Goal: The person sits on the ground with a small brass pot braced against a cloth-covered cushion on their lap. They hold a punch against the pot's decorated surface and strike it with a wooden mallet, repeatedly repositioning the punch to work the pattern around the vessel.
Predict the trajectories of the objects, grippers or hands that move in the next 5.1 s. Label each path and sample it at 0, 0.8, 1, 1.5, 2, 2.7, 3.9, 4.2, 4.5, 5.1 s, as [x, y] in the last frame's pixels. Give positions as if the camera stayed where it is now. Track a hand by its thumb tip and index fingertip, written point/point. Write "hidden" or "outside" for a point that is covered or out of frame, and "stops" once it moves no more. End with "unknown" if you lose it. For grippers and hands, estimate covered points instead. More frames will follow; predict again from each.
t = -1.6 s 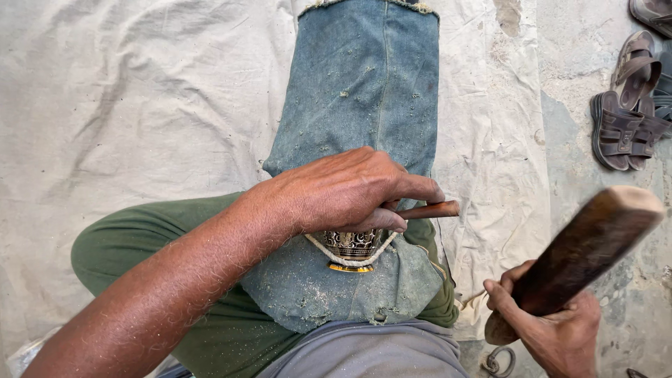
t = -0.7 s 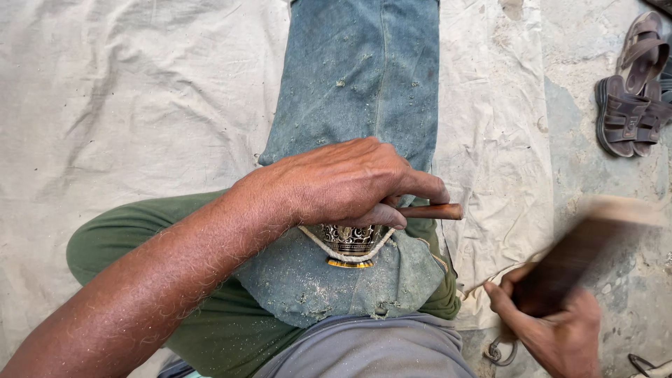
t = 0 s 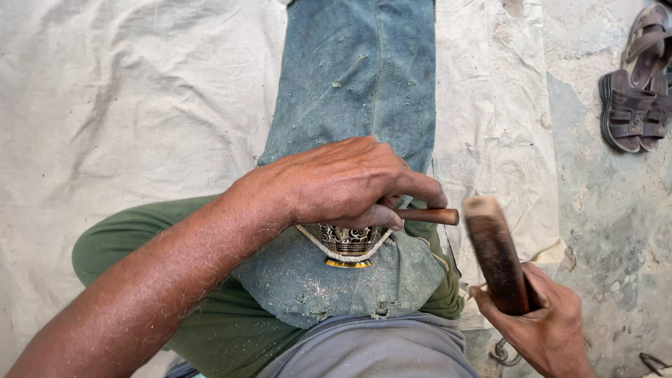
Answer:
dark wooden mallet: [498, 257] [530, 245] [454, 245] [443, 239] [443, 219] [438, 241] [506, 146] [503, 160] [615, 121] [546, 169]
small brown punch: [417, 215] [405, 202] [409, 188] [437, 261] [460, 319] [323, 167] [371, 181] [377, 182] [382, 184] [388, 193]
left hand: [403, 235]/[443, 200] [392, 227]/[428, 196] [416, 220]/[432, 181] [394, 247]/[386, 230] [434, 301]/[456, 289] [345, 190]/[333, 167] [375, 213]/[383, 158] [381, 212]/[388, 157] [380, 211]/[396, 161] [385, 221]/[407, 166]
right hand: [479, 291]/[498, 283] [476, 270]/[486, 268] [428, 271]/[439, 257] [424, 240]/[427, 232] [428, 236]/[423, 227] [420, 245]/[422, 239] [534, 192]/[534, 159] [551, 179]/[540, 153] [557, 195]/[566, 178] [544, 208]/[554, 193]

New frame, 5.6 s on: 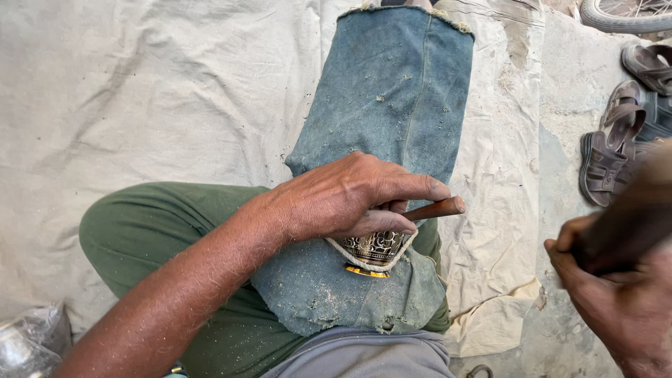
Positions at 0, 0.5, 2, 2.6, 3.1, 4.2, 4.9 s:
dark wooden mallet: [628, 226] [626, 236] [630, 274] [571, 227] [581, 268] [479, 225] [506, 233]
small brown punch: [425, 211] [427, 216] [431, 221] [446, 194] [417, 223] stops
small engraved brass pot: [373, 236] [372, 238] [371, 237] [376, 235] [381, 229] [387, 229] [381, 229]
left hand: [411, 237]/[453, 194] [414, 238]/[461, 196] [413, 242]/[463, 199] [430, 224]/[470, 171] [415, 254]/[431, 210] [410, 246]/[432, 208] [405, 246]/[431, 210]
right hand: [555, 249]/[572, 234] [549, 247]/[568, 230] [549, 261]/[568, 252] [506, 260]/[521, 243] [517, 283]/[541, 242] [490, 269]/[506, 251] [491, 276]/[505, 264]

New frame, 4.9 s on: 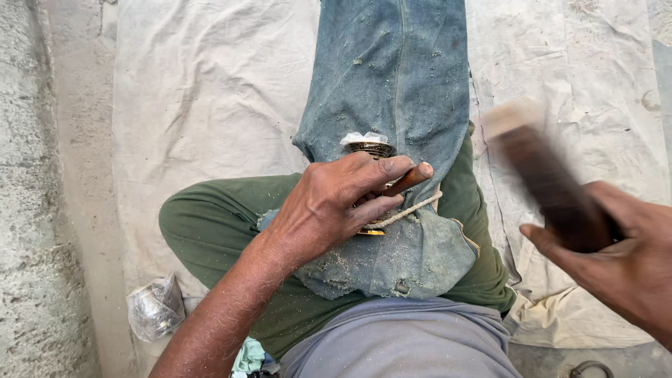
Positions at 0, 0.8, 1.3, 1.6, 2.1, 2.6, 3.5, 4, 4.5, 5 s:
dark wooden mallet: [551, 184] [528, 205] [576, 202] [578, 234] [554, 193] [619, 314] [652, 140] [564, 170] [542, 158] [599, 145]
small brown punch: [404, 183] [404, 190] [397, 184] [374, 170] [394, 188] [345, 161] [395, 186] [393, 182] [390, 180] [387, 183]
left hand: [395, 203]/[410, 162] [401, 205]/[414, 170] [394, 208]/[415, 168] [381, 201]/[383, 145] [385, 214]/[415, 176] [362, 187]/[357, 144] [389, 212]/[405, 166] [391, 205]/[395, 154] [388, 205]/[395, 157] [382, 208]/[393, 162]
right hand: [536, 237]/[554, 221] [541, 244]/[557, 233] [547, 259]/[569, 246] [471, 235]/[493, 206] [544, 250]/[568, 226] [523, 264]/[555, 261] [583, 203]/[587, 183] [606, 201]/[619, 185] [579, 196]/[584, 169] [583, 195]/[601, 171]

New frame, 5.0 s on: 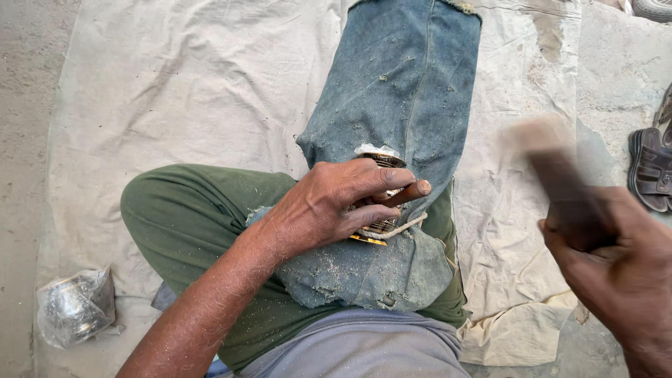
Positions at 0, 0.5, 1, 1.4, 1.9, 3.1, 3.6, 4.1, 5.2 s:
dark wooden mallet: [567, 191] [629, 207] [570, 200] [485, 148] [465, 159] [454, 135] [501, 104] [495, 123] [508, 131]
small brown punch: [401, 196] [400, 195] [382, 173] [378, 177] [379, 182] [382, 174] [386, 174] [386, 180] [401, 187]
small engraved brass pot: [374, 200] [373, 199] [379, 198] [384, 200] [389, 201] [386, 198] [389, 198] [399, 199] [392, 201]
left hand: [390, 220]/[412, 177] [393, 219]/[419, 179] [394, 195]/[384, 156] [394, 193]/[380, 156] [392, 192]/[383, 161] [390, 188]/[386, 148] [393, 188]/[390, 149] [400, 189]/[390, 149] [406, 201]/[411, 164]
right hand: [550, 230]/[567, 212] [554, 223]/[567, 213] [450, 240]/[476, 219] [567, 196]/[566, 152] [551, 184]/[538, 146] [527, 179]/[529, 145] [533, 170]/[548, 135] [533, 190]/[546, 156] [523, 189]/[541, 165]

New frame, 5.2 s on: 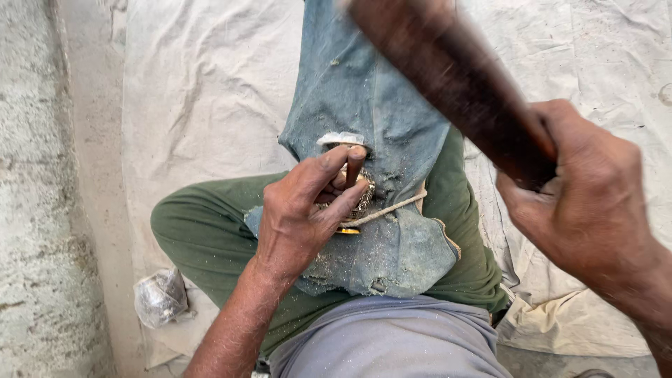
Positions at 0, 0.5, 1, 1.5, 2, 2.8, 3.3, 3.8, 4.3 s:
dark wooden mallet: [462, 89] [426, 118] [424, 139] [437, 126] [523, 133] [524, 143] [488, 181] [470, 96] [423, 129]
small brown punch: [352, 173] [355, 173] [356, 175] [356, 176] [372, 178] [355, 179] [373, 186] [328, 161] [355, 164]
left hand: [363, 187]/[354, 149] [365, 187]/[359, 152] [363, 190]/[358, 149] [365, 194]/[360, 154] [370, 200]/[381, 160] [362, 200]/[362, 155] [366, 205]/[379, 168] [349, 177]/[324, 141] [366, 181]/[353, 144]
right hand: [493, 154]/[510, 121] [510, 166]/[510, 145] [520, 172]/[508, 144] [517, 178]/[517, 142] [524, 197]/[535, 175] [533, 208]/[552, 187] [526, 219]/[532, 198] [523, 151]/[531, 125] [530, 165]/[523, 147]

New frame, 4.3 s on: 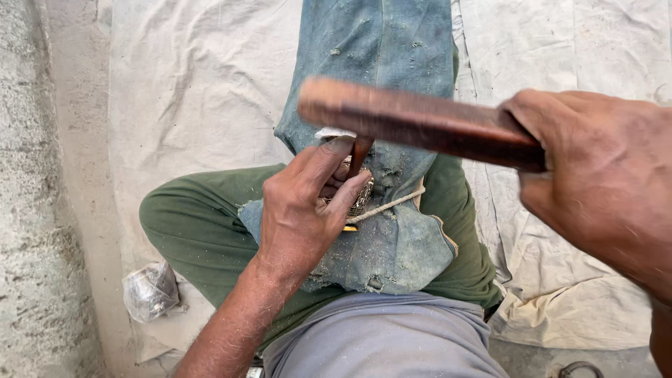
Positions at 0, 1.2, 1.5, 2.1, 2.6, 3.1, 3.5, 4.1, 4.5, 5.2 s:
dark wooden mallet: [425, 124] [451, 138] [597, 107] [422, 124] [411, 99] [449, 60] [401, 100] [413, 127] [505, 59] [396, 105]
small brown punch: [357, 160] [316, 161] [335, 154] [338, 162] [343, 159] [347, 157] [352, 159] [356, 163] [358, 156] [355, 152]
left hand: [368, 178]/[356, 139] [338, 177]/[315, 137] [347, 178]/[333, 132] [353, 174]/[327, 135] [357, 178]/[341, 132] [359, 181]/[346, 130] [361, 181]/[353, 132] [363, 183]/[359, 135] [368, 181]/[364, 128] [366, 178]/[358, 130]
right hand: [532, 164]/[526, 145] [424, 220]/[430, 194] [506, 195]/[521, 172] [530, 155]/[515, 120] [515, 146]/[509, 109] [480, 134]/[483, 101] [487, 148]/[487, 121] [493, 145]/[501, 116] [470, 133]/[485, 97] [471, 139]/[463, 108]

